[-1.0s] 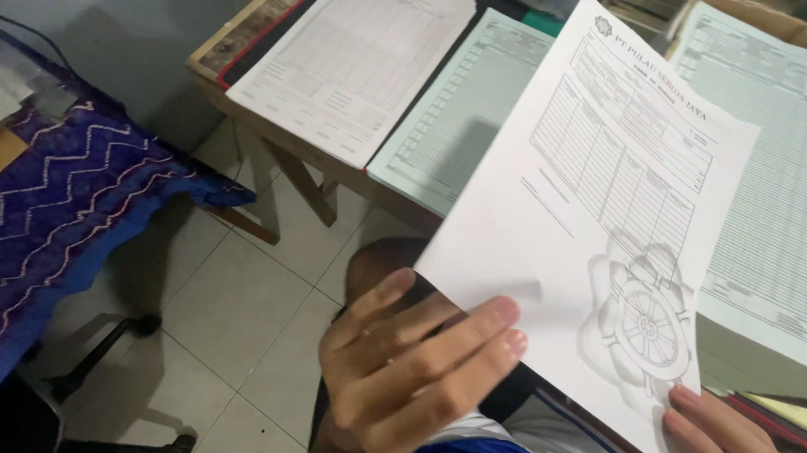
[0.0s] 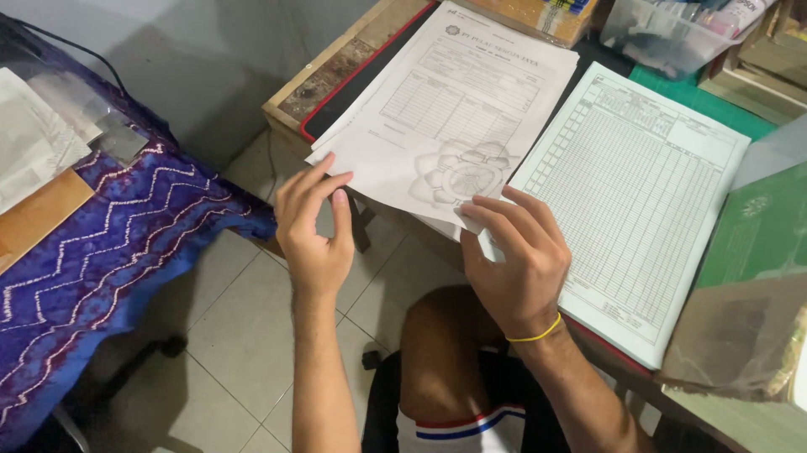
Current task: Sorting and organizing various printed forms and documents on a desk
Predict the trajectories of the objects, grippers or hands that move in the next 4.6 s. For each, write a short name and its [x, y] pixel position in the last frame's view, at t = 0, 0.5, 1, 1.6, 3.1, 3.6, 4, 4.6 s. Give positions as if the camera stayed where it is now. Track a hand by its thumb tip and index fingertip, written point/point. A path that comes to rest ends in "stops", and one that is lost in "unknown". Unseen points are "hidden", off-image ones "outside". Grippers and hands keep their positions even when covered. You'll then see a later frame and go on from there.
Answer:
pale green grid form: outside outside outside outside hidden hidden outside [705, 232]
left hand: [337, 190]/[347, 176] [330, 166]/[306, 139] [330, 165]/[318, 139] [431, 112]/[406, 72] outside outside [541, 337]/[559, 359] [488, 269]/[537, 278]
right hand: [474, 212]/[466, 213] [447, 223]/[456, 204] [445, 239]/[455, 228] [443, 239]/[454, 226] outside outside [792, 423]/[764, 420] [686, 369]/[683, 389]

